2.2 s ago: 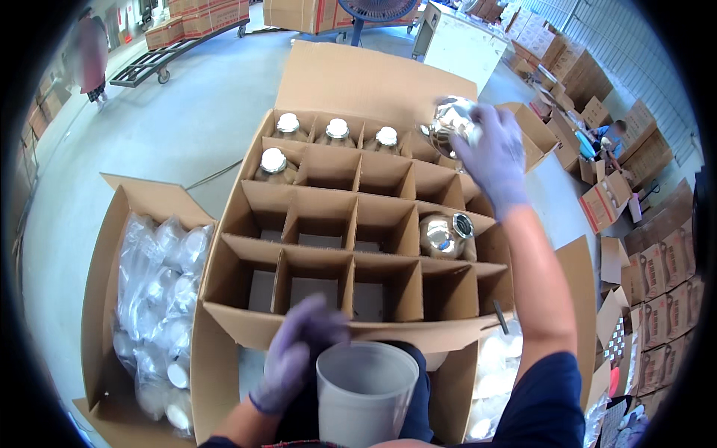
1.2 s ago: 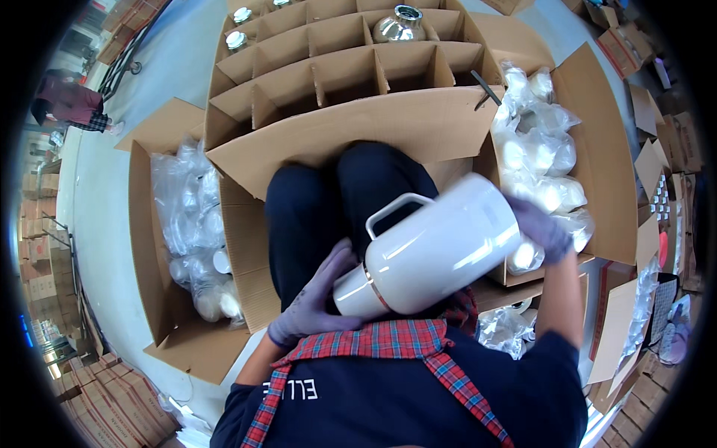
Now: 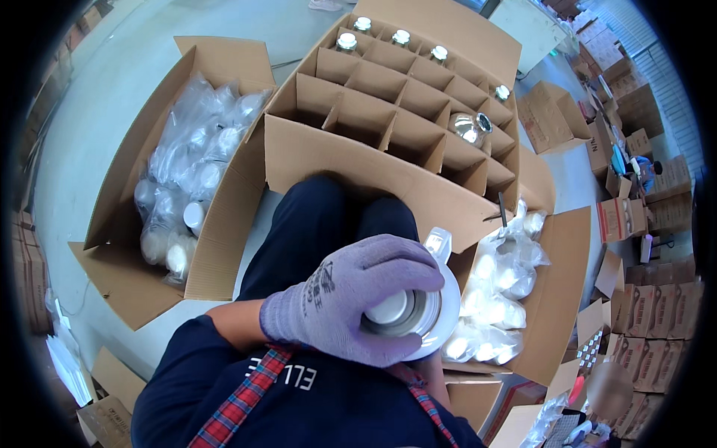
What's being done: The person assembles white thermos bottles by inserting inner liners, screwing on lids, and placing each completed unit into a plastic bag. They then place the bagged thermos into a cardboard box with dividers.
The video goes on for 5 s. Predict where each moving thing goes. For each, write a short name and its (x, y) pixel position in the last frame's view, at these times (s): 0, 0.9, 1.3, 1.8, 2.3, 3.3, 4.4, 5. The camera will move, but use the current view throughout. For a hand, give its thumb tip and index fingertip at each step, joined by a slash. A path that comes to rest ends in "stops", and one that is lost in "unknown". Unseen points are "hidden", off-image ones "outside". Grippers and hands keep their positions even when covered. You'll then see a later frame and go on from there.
white thermos body with handle: (435, 308) (410, 315) (420, 303) (403, 231) (276, 207) (353, 276) stops
white thermos cup cap: hidden (337, 287) (360, 296) (289, 291) (255, 286) (329, 326) stops
white threaded base lid with black center: hidden hidden hidden hidden hidden (430, 288) (399, 173) (408, 151)
left hand: (405, 340)/(435, 284) (334, 305)/(362, 240) (354, 300)/(370, 240) (259, 270)/(273, 254) (281, 148)/(282, 143) (403, 309)/(411, 245) (394, 237)/(367, 146) (400, 215)/(378, 123)
right hand: (409, 287)/(421, 269) (437, 330)/(446, 308) (439, 311)/(441, 288) (367, 261)/(387, 231) (468, 396)/(471, 397) (454, 310)/(485, 283) (395, 204)/(425, 151) (401, 174)/(407, 144)

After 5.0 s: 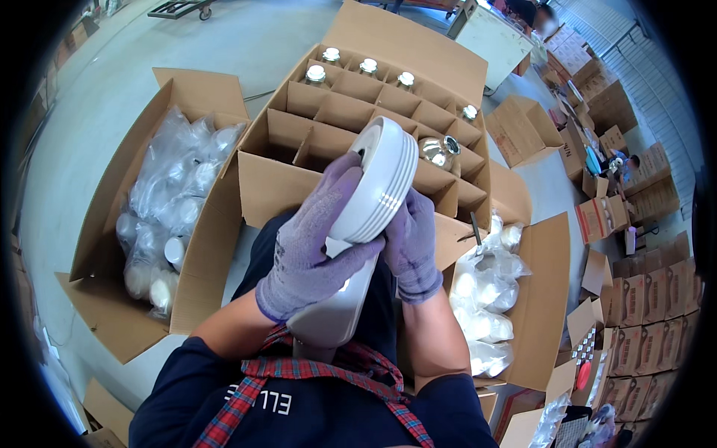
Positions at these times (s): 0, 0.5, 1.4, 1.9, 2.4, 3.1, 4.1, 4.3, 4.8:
white thermos body with handle: (333, 305) (333, 305) (339, 274) (340, 275) (342, 263) (337, 260) (334, 336) (337, 331) (322, 354)
white threaded base lid with black center: (375, 180) (365, 154) (356, 210) (353, 218) (355, 210) (352, 212) (381, 348) (379, 338) (375, 376)
two-pronged metal wrench: (475, 228) (475, 228) (475, 228) (475, 228) (475, 228) (475, 228) (475, 228) (472, 226) (396, 383)
left hand: (371, 242)/(344, 156) (359, 208)/(346, 133) (324, 218)/(345, 205) (329, 220)/(339, 210) (285, 180)/(305, 165) (320, 205)/(331, 199) (303, 318)/(299, 323) (321, 296)/(329, 295) (383, 334)/(365, 331)
right hand: (370, 203)/(376, 173) (360, 185)/(390, 145) (387, 248)/(371, 218) (386, 221)/(359, 217) (407, 226)/(399, 201) (366, 249)/(378, 208) (415, 340)/(412, 314) (474, 212)/(489, 210) (417, 406)/(411, 392)

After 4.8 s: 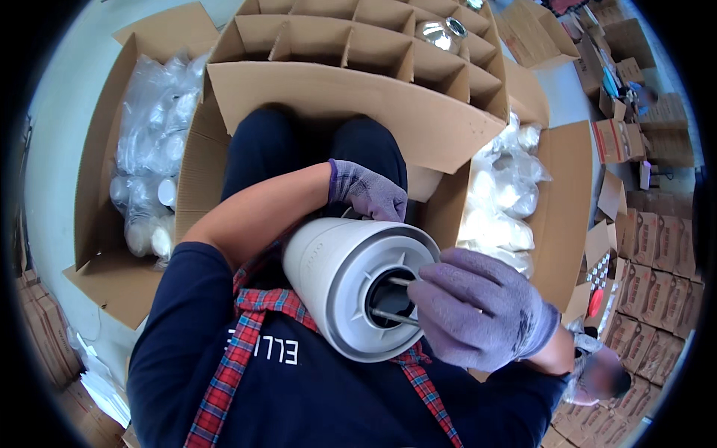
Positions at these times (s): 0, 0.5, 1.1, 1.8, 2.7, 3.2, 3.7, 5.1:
white thermos body with handle: (325, 272) (354, 276) (334, 273) (331, 250) (349, 277) (336, 251) (305, 174) (313, 206)
white threaded base lid with black center: (384, 296) (411, 294) (399, 293) (392, 244) (410, 283) (396, 236) (314, 110) hidden
two-pronged metal wrench: (408, 305) (450, 285) (412, 301) (579, 298) (428, 288) (457, 156) (463, 102) hidden
left hand: (393, 242)/(372, 240) (353, 227)/(342, 220) (345, 222)/(333, 221) (326, 200)/(323, 205) (331, 263)/(323, 231) (314, 237)/(300, 223) (243, 232)/(260, 208) (365, 69)/(377, 41)
right hand: (434, 337)/(425, 319) (441, 295)/(440, 290) (438, 314)/(423, 308) (564, 307)/(565, 299) (421, 290)/(435, 278) (516, 284)/(527, 259) (469, 108)/(482, 104) outside

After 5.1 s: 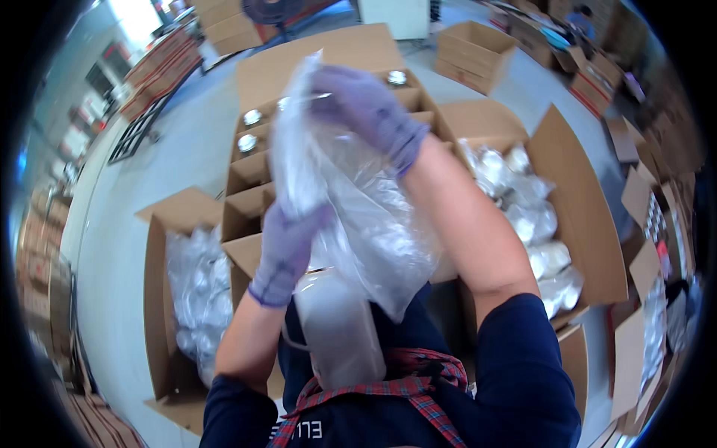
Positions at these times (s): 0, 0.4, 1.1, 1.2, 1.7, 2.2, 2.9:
white thermos body with handle: (339, 330) (339, 330) (339, 330) (339, 330) (339, 330) (426, 311) (495, 215)
clear plastic bag: (350, 196) (274, 195) (305, 221) (309, 228) (322, 313) (443, 305) (499, 210)
left hand: (311, 227)/(309, 199) (232, 172)/(251, 169) (256, 258)/(264, 251) (270, 289)/(278, 289) (273, 380)/(279, 369) (342, 355)/(345, 324) (389, 292)/(399, 285)
right hand: (317, 102)/(310, 99) (311, 216)/(300, 197) (339, 227)/(338, 236) (346, 243)/(344, 254) (415, 344)/(397, 334) (486, 275)/(475, 255) (486, 195)/(487, 197)

